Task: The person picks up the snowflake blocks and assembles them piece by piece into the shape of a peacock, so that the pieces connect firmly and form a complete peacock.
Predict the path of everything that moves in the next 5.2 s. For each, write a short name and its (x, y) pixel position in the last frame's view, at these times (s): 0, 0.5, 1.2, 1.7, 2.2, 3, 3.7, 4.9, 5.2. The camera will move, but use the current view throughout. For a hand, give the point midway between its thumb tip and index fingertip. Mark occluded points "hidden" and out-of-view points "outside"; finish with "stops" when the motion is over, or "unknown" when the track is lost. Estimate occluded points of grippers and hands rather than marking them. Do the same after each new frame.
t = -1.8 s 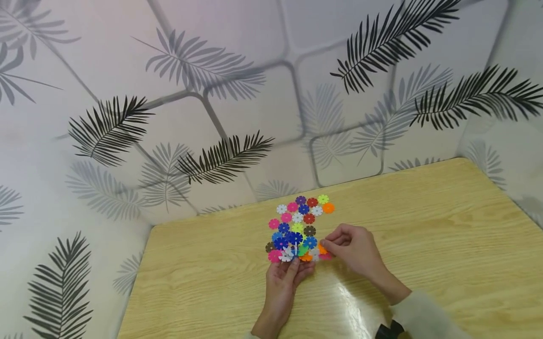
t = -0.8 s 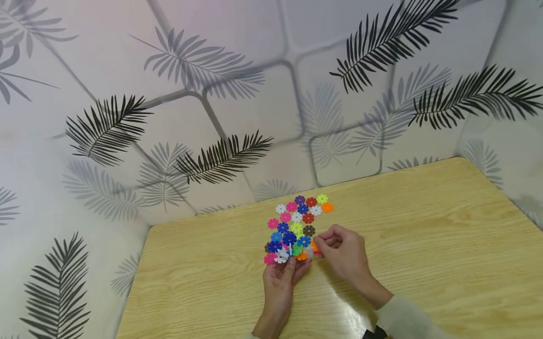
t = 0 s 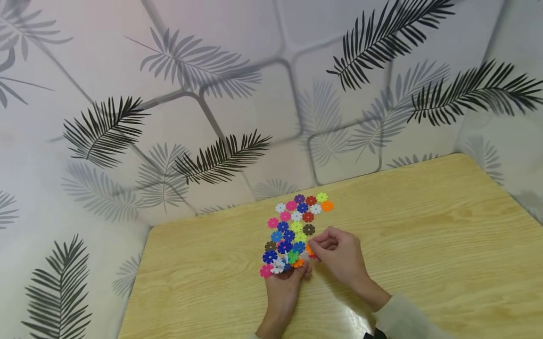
multicolored snowflake block assembly: (286, 259) (285, 261) (286, 261) (285, 255) (285, 251) (286, 252) (290, 252) (298, 248) (299, 247)
orange snowflake block: (311, 250) (309, 252) hidden hidden hidden (316, 257) (319, 261) (328, 252) (329, 253)
left hand: (300, 248) (301, 251) (301, 252) (304, 251) (304, 253) (306, 256) (309, 258) (304, 251) (304, 251)
right hand: (309, 239) (307, 241) (307, 244) (307, 240) (311, 243) (313, 251) (317, 253) (325, 206) (325, 209)

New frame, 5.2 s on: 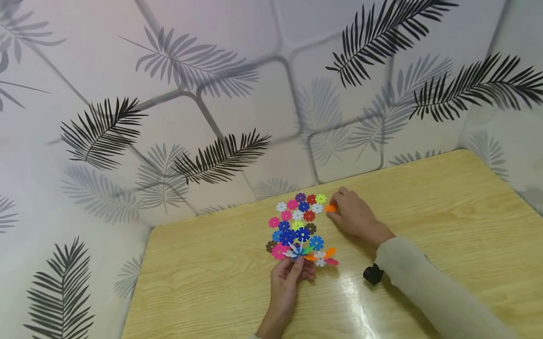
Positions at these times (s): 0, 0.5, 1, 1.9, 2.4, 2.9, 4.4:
multicolored snowflake block assembly: (300, 247) (300, 247) (301, 248) (303, 251) (302, 251) (300, 252) (287, 263)
orange snowflake block: (330, 252) (331, 254) (331, 252) (331, 252) (328, 252) hidden (315, 266)
orange snowflake block: (330, 208) (334, 236) (328, 240) (327, 238) (325, 237) (322, 238) (309, 255)
right hand: (327, 208) (333, 225) (326, 229) (325, 230) (324, 228) (323, 229) (310, 245)

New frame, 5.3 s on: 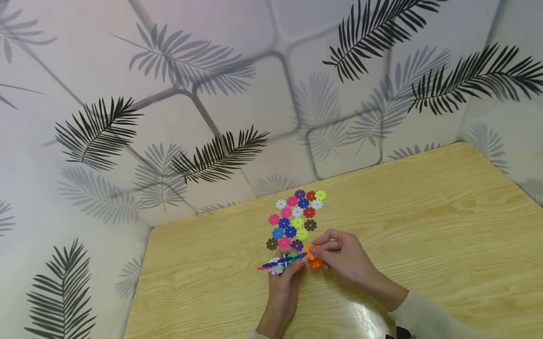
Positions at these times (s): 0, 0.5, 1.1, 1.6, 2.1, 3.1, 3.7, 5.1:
multicolored snowflake block assembly: (288, 261) (288, 261) (301, 253) (301, 253) (300, 254) (299, 256) (305, 246) (306, 238)
orange snowflake block: (315, 263) (314, 264) (331, 251) (331, 252) hidden hidden (335, 248) (337, 248)
orange snowflake block: (311, 251) (310, 251) (325, 242) (325, 242) (325, 243) (322, 244) (330, 238) (336, 241)
left hand: (298, 248) (299, 246) (315, 241) (313, 239) (313, 240) (315, 242) (311, 236) (311, 234)
right hand: (310, 242) (309, 240) (320, 230) (326, 234) (325, 236) (324, 237) (328, 227) (327, 229)

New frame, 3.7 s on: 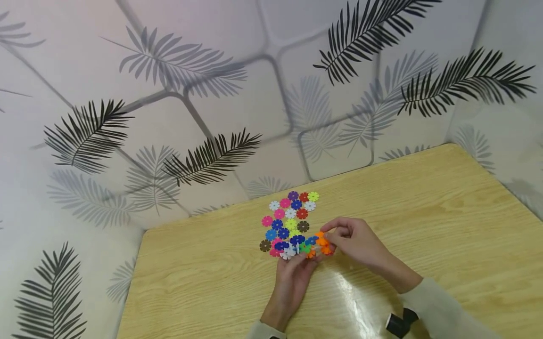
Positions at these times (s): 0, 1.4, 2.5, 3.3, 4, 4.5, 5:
orange snowflake block: (327, 249) (329, 248) (324, 253) (325, 256) (323, 258) (325, 260) (328, 255)
orange snowflake block: (322, 239) (328, 242) (324, 246) (325, 249) (323, 254) (324, 256) (328, 250)
white snowflake block: (310, 205) (310, 205) (324, 222) (326, 240) (323, 246) (324, 246) (325, 241)
right hand: (320, 228) (319, 230) (316, 218) (326, 236) (326, 241) (326, 242) (326, 237)

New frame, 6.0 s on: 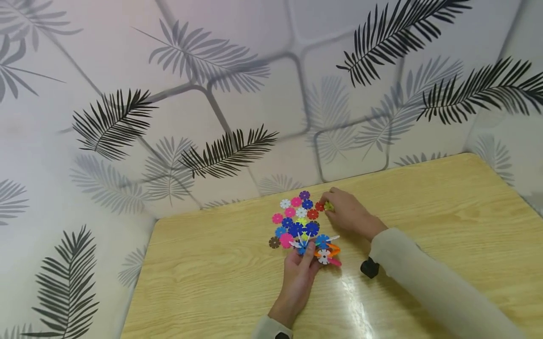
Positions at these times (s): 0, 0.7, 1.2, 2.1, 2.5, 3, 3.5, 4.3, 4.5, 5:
orange snowflake block: (334, 253) (330, 252) (333, 262) (332, 265) (339, 259) (337, 260) (336, 262) (337, 266) stops
white snowflake block: (333, 238) (332, 238) (337, 247) (337, 251) (343, 244) (342, 244) (342, 247) (344, 252) stops
yellow snowflake block: (328, 205) (333, 233) (333, 237) (334, 244) (339, 236) (339, 235) (339, 239) (342, 242) stops
red snowflake block: (320, 206) (320, 206) (320, 206) (320, 206) (320, 206) (320, 206) (324, 206) (345, 221) (348, 226) (346, 226)
right hand: (321, 206) (335, 226) (334, 230) (329, 239) (337, 231) (337, 226) (315, 204) (339, 218) (344, 226) (341, 229)

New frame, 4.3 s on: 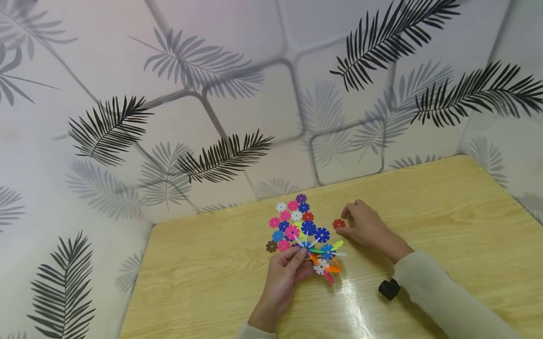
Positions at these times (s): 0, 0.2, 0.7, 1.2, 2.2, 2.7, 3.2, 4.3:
red snowflake block: (339, 224) (341, 230) (338, 233) (332, 235) (332, 236) (331, 236) (333, 240) (327, 236)
left hand: (309, 243) (307, 243) (308, 243) (303, 241) (304, 245) (301, 241) (304, 242) (298, 240)
right hand: (336, 221) (340, 228) (337, 232) (333, 234) (330, 236) (328, 229) (317, 238) (313, 224)

